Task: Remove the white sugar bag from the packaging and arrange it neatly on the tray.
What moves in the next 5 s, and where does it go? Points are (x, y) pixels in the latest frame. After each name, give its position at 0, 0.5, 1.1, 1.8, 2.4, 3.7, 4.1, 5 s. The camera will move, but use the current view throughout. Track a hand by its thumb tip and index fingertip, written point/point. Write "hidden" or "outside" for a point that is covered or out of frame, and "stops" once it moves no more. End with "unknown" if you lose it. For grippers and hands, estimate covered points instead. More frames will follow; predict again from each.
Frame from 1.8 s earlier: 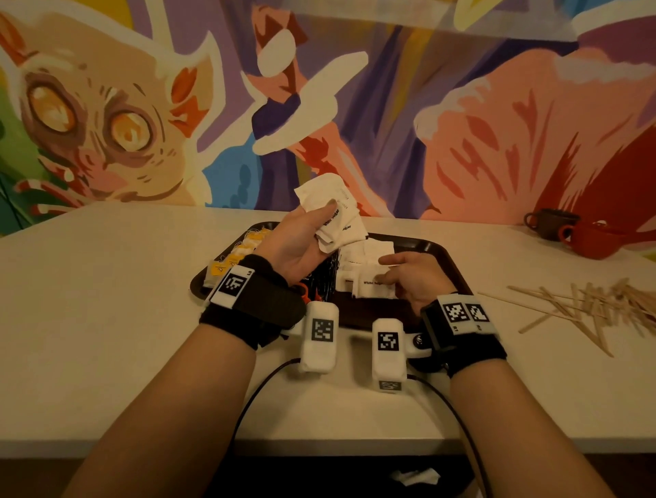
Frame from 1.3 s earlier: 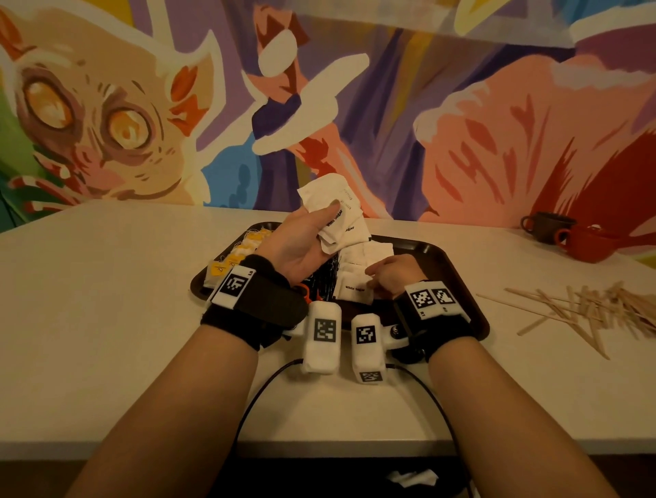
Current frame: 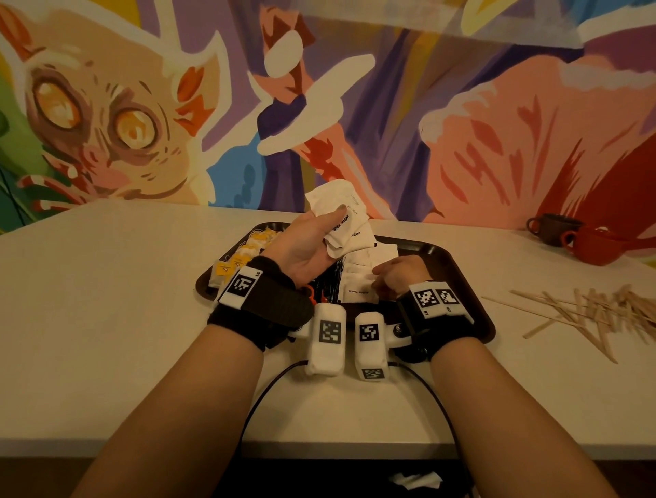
stack of white sugar packets: (341, 216) (353, 228) (350, 228) (349, 228) (351, 226) (331, 205) (336, 206) (358, 214)
white sugar packet: hidden hidden (392, 247) (392, 294) (396, 298) stops
white sugar packet: hidden hidden (358, 251) (357, 249) (359, 250) (369, 289) (364, 300) (357, 304)
left hand: (346, 210)/(356, 199) (346, 212)/(369, 209) (357, 225)/(370, 209) (355, 222)/(366, 208) (356, 220)/(371, 209) (333, 201)/(349, 200) (337, 203)/(351, 202) (359, 215)/(365, 212)
right hand: (369, 279)/(378, 274) (380, 226)/(378, 225) (391, 249)/(397, 230) (398, 297)/(400, 287) (393, 234)/(390, 240) (378, 290)/(375, 279) (376, 300)/(373, 291) (394, 220)/(383, 233)

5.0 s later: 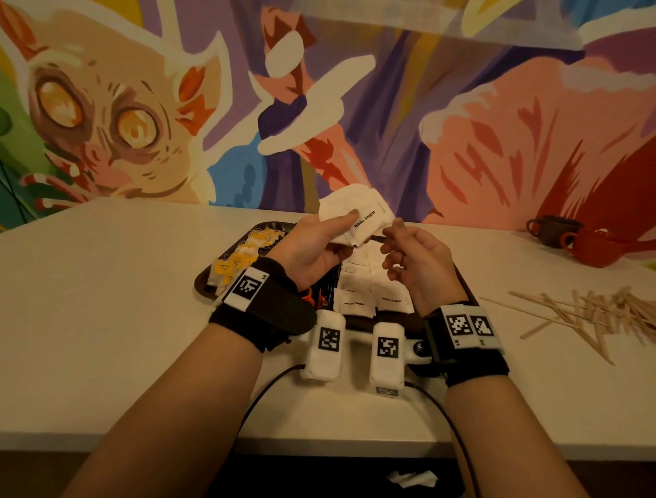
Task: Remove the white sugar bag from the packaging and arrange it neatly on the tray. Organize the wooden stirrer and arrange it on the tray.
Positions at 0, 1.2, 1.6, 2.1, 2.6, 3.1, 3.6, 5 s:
stack of white sugar packets: (356, 214) (356, 226) (359, 228) (351, 218) (351, 218) hidden hidden hidden
white sugar packet: hidden hidden hidden (365, 258) (355, 302) (355, 306) (355, 306) hidden
white sugar packet: hidden hidden hidden hidden hidden (363, 225) (397, 279) (397, 312)
left hand: (356, 215)/(363, 211) (353, 220)/(360, 216) (364, 224)/(374, 218) (353, 211)/(364, 214) (347, 220)/(351, 216) (359, 228)/(366, 216) (378, 256)/(386, 244) (430, 209)/(449, 237)
right hand: (391, 219)/(380, 233) (403, 291)/(402, 276) (389, 238)/(385, 244) (369, 264)/(371, 248) (361, 300)/(357, 293) (384, 255)/(381, 252) (404, 283)/(403, 268) (542, 243)/(541, 233)

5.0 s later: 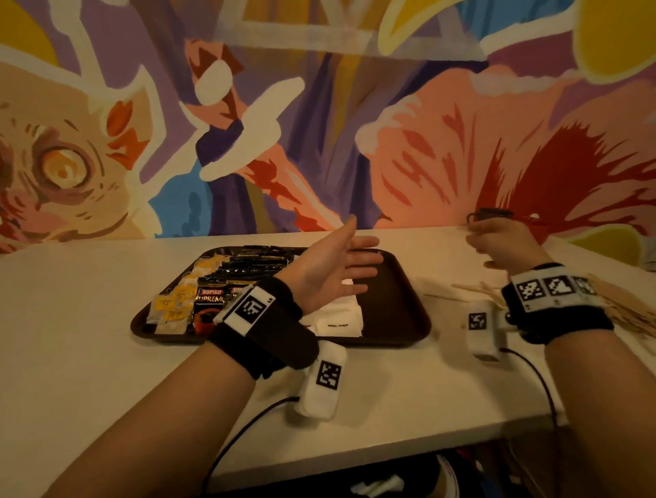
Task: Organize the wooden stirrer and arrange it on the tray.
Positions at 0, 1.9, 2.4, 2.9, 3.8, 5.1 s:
bundle of wooden stirrers: hidden (464, 274) (459, 259) (478, 242) (466, 218) (382, 273)
left hand: (355, 220)/(380, 243) (450, 244)/(450, 269) (456, 253)/(472, 270) (454, 230)/(455, 240) (437, 218)/(437, 224) (385, 265)/(399, 247)

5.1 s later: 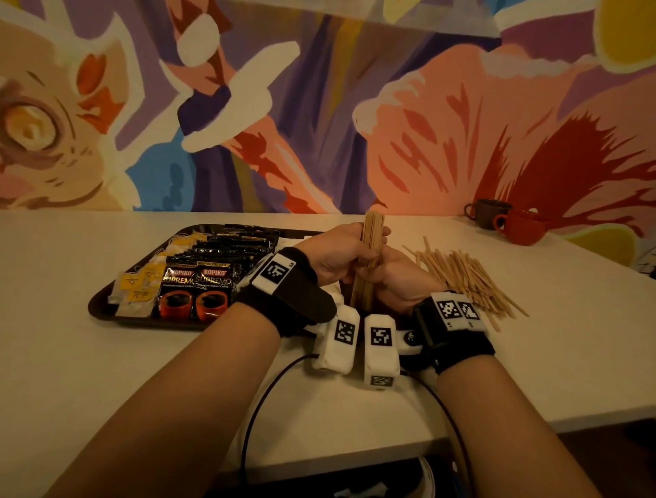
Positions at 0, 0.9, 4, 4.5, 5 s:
left hand: (371, 254)/(388, 235) (365, 266)/(369, 259) unknown

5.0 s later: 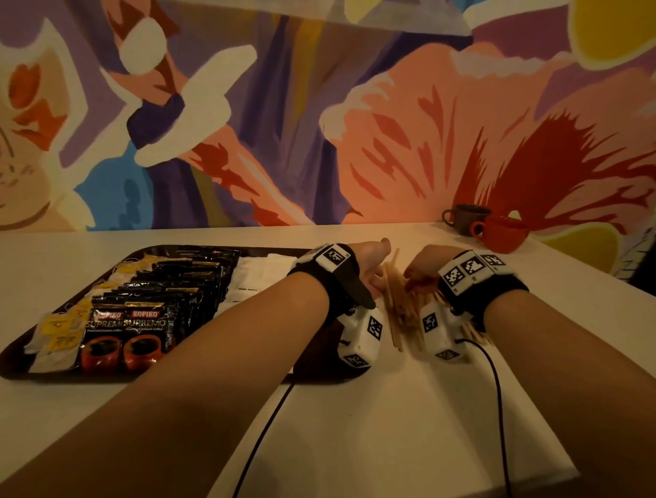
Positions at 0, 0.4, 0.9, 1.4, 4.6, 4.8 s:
bundle of wooden stirrers: (402, 300) (393, 282) (402, 258) (352, 232) (325, 281) (329, 283)
left hand: (387, 242)/(375, 273) (382, 236)/(377, 275) (371, 223)/(388, 246) (336, 214)/(350, 221) (319, 251)/(319, 267) (319, 235)/(314, 259)
right hand: (409, 279)/(409, 278) (389, 280)/(393, 279) (395, 270)/(392, 263) (337, 242)/(324, 227) (339, 265)/(340, 268) (340, 261)/(339, 266)

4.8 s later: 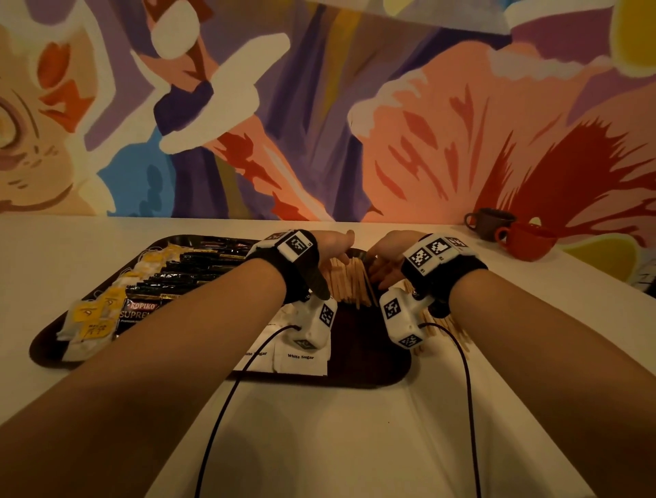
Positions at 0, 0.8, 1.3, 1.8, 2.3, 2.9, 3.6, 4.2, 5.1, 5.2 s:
bundle of wooden stirrers: hidden (431, 303) (424, 300) (429, 294) (433, 288) (443, 235) (370, 270) (361, 291) (363, 307) (361, 308)
left hand: (349, 234)/(340, 257) (429, 256)/(416, 273) (421, 247)/(403, 271) unknown
right hand: (369, 261)/(366, 266) (453, 291)/(451, 290) (448, 289)/(446, 282) unknown

